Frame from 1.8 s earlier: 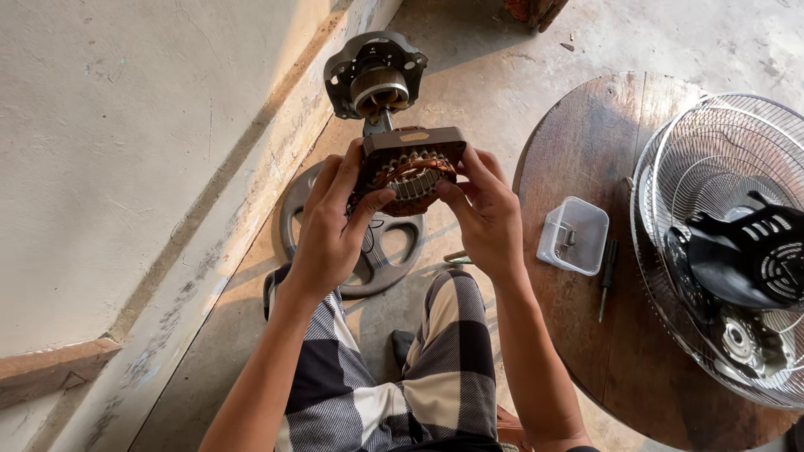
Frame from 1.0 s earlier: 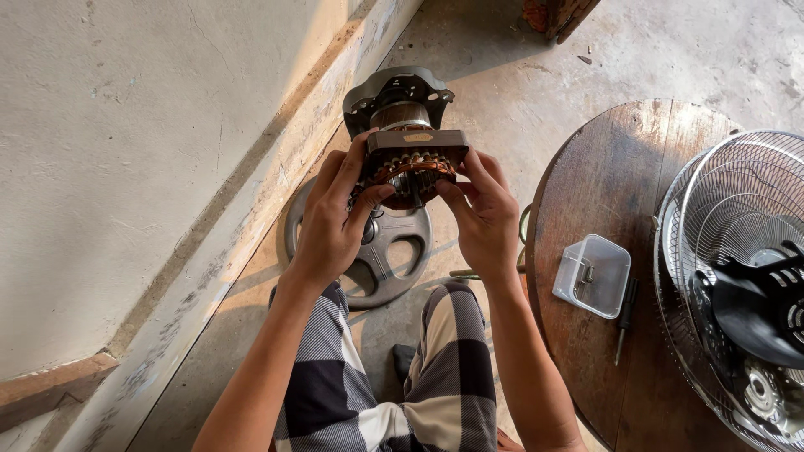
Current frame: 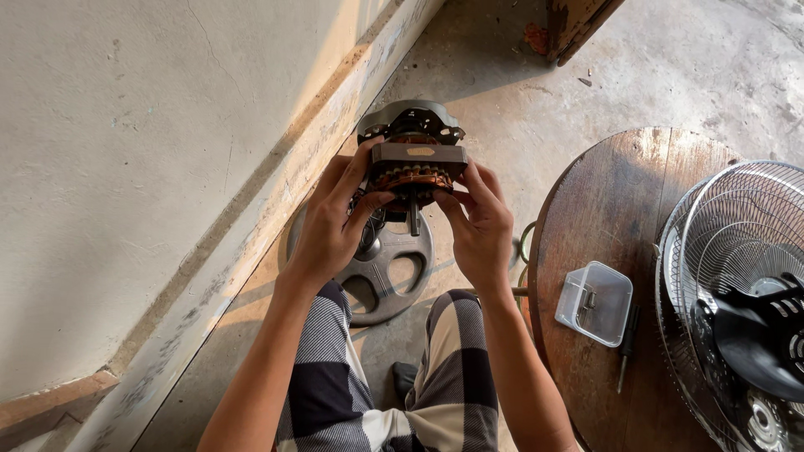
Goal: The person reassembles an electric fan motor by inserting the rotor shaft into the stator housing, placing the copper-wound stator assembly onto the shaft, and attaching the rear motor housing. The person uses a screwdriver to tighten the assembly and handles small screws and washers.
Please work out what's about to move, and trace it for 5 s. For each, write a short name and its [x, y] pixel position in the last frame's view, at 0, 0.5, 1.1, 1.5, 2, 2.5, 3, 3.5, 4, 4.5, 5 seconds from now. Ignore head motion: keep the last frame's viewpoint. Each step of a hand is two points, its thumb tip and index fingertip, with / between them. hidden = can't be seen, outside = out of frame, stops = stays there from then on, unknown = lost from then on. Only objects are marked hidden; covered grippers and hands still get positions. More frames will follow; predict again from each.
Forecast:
left hand: [389, 201]/[376, 141] [388, 203]/[376, 145] [387, 210]/[371, 117] [387, 210]/[370, 117] [384, 203]/[373, 120] [390, 212]/[375, 119] [386, 198]/[374, 119] [388, 200]/[373, 121] [387, 197]/[373, 121] [407, 189]/[383, 118] [366, 126]/[384, 126]
right hand: [440, 195]/[455, 153] [441, 193]/[458, 151] [437, 192]/[462, 150] [430, 200]/[463, 132] [433, 202]/[465, 131] [434, 202]/[463, 129] [432, 196]/[462, 123] [432, 199]/[454, 124] [430, 199]/[461, 120] [493, 151]/[453, 117] [501, 141]/[446, 122]

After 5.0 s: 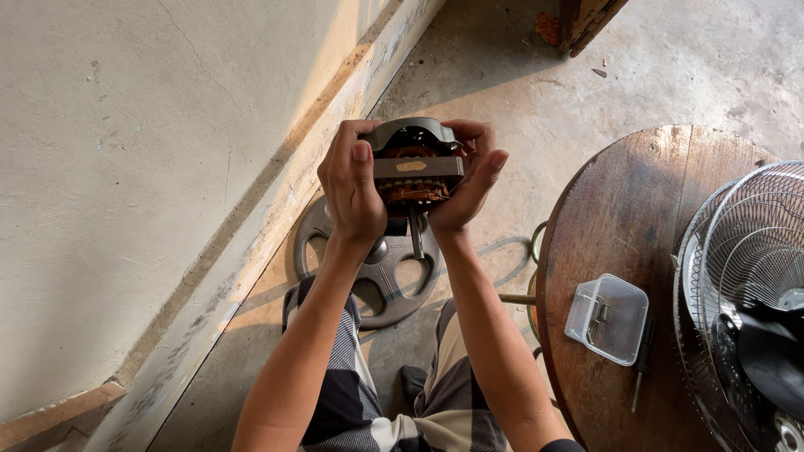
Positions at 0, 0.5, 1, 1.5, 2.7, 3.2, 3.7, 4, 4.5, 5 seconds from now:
copper-wound stator: [413, 176] [416, 174] [413, 175] [420, 173] [413, 167] [411, 168] [406, 163] [397, 160] stops
left hand: [359, 143]/[381, 138] [360, 132]/[382, 141] [349, 172]/[374, 131] [360, 147]/[375, 138] [352, 170]/[365, 118] [356, 185]/[356, 129] [374, 202]/[331, 146] [386, 254]/[368, 225] [507, 327]/[508, 312] [589, 398]/[592, 388]
right hand: [506, 155]/[447, 132] [504, 149]/[453, 141] [494, 157]/[451, 129] [500, 155]/[449, 138] [484, 168]/[454, 129] [465, 183]/[458, 133] [438, 200]/[455, 153] [453, 235]/[457, 201] [538, 313]/[542, 288] [610, 406]/[612, 383]

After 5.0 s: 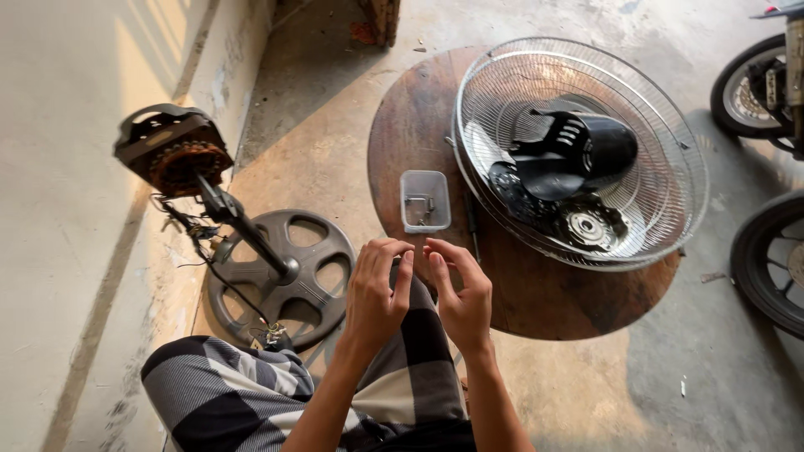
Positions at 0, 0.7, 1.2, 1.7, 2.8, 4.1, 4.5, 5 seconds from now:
round metal motor end cover: [592, 226] [592, 226] [592, 226] [592, 226] [614, 225] [624, 239] [619, 256] [573, 269]
left hand: [408, 257]/[407, 249] [474, 282]/[472, 272] [519, 281]/[519, 270] [545, 261]/[545, 250] [610, 273]/[606, 249] [600, 270]/[618, 256] [596, 304]/[623, 285] [568, 322]/[566, 293]
right hand: [434, 257]/[431, 240] [505, 286]/[504, 270] [552, 295]/[551, 278] [583, 281]/[583, 266] [630, 269]/[634, 257] [650, 269]/[654, 257] [655, 276]/[668, 263] [610, 286]/[618, 262]

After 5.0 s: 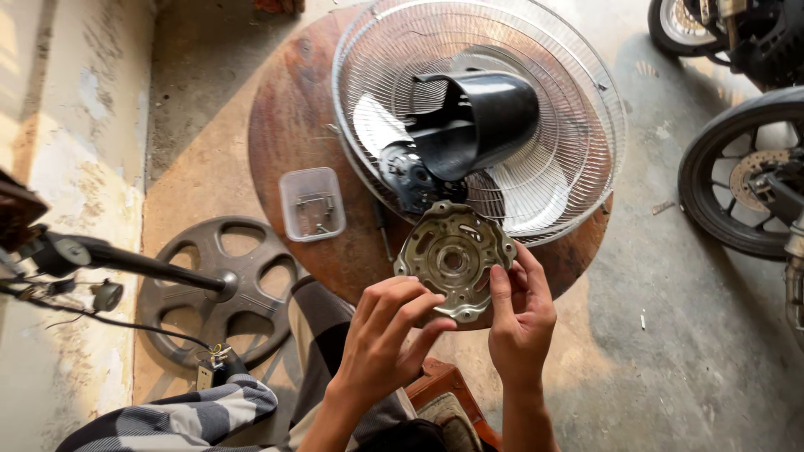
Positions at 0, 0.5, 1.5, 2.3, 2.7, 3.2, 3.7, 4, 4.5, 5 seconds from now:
round metal motor end cover: [454, 260] [298, 316] [214, 372] [204, 387] [208, 387] [209, 387] [205, 389] [202, 381] [168, 375] [153, 355]
left hand: [448, 322]/[436, 293] [239, 330]/[244, 297] [171, 399]/[161, 371] [178, 417]/[152, 415] [159, 431]/[147, 439] [158, 421]/[126, 438] [142, 423]/[115, 432] [141, 421]/[108, 426] [132, 428]/[99, 415] [127, 412]/[80, 400]
right hand: [499, 269]/[508, 240] [346, 287]/[342, 258] [256, 349]/[240, 318] [261, 359]/[232, 352] [277, 350]/[254, 329] [275, 357]/[251, 343] [280, 351]/[255, 344] [276, 344]/[249, 328] [230, 363]/[212, 316] [209, 346]/[200, 297]

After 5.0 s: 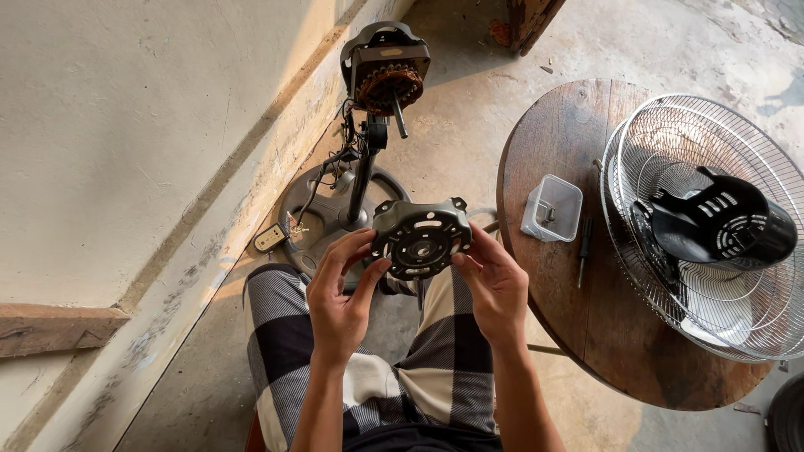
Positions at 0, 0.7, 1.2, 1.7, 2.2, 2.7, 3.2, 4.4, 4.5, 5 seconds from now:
round metal motor end cover: [421, 239] [417, 190] [411, 157] [407, 133] [407, 132] [403, 118] [398, 109] [396, 119] stops
left hand: [386, 265]/[370, 235] [380, 210]/[372, 192] [380, 176]/[370, 159] [375, 155]/[365, 137] [378, 153]/[365, 137] [374, 140]/[361, 121] [370, 131]/[353, 105] [366, 141]/[349, 111] [365, 140]/[346, 108] [368, 142]/[349, 118]
right hand: [455, 259]/[467, 221] [449, 210]/[457, 182] [441, 175]/[449, 149] [438, 153]/[445, 126] [436, 148]/[444, 123] [430, 135]/[437, 110] [427, 127]/[436, 98] [418, 139]/[425, 108] [418, 136]/[425, 105] [420, 142]/[428, 114]

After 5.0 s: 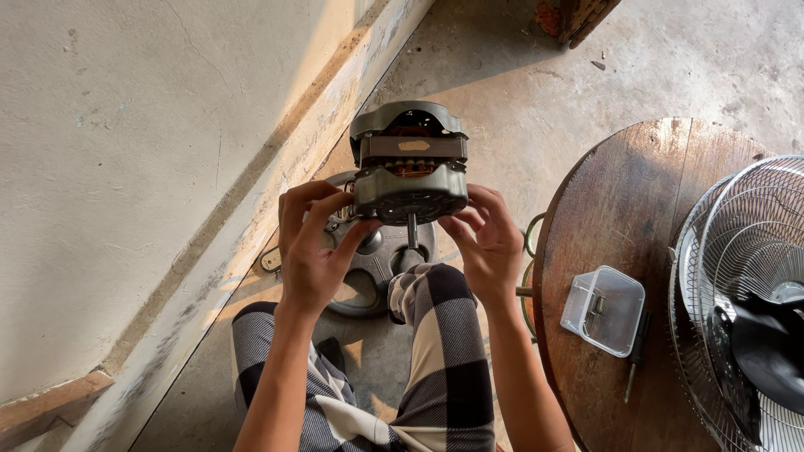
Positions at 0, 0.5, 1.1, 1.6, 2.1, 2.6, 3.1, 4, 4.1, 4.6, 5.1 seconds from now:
round metal motor end cover: [411, 195] [416, 237] [412, 316] [407, 319] [406, 279] [416, 217] [413, 197] [413, 181] stops
left hand: [377, 223]/[355, 196] [386, 263]/[361, 250] [393, 333]/[356, 264] [380, 332]/[371, 295] [371, 311]/[352, 276] [388, 243]/[364, 215] [384, 224]/[364, 194] [379, 200]/[351, 143] [375, 192]/[351, 129] [344, 153]/[368, 107] [348, 158]/[369, 114]
right hand: [442, 221]/[454, 190] [453, 260]/[462, 226] [453, 326]/[445, 292] [440, 332]/[454, 272] [444, 310]/[461, 257] [451, 242]/[472, 192] [445, 221]/[467, 172] [448, 197]/[473, 151] [444, 196]/[473, 146] [476, 176]/[474, 109] [507, 155]/[449, 115]

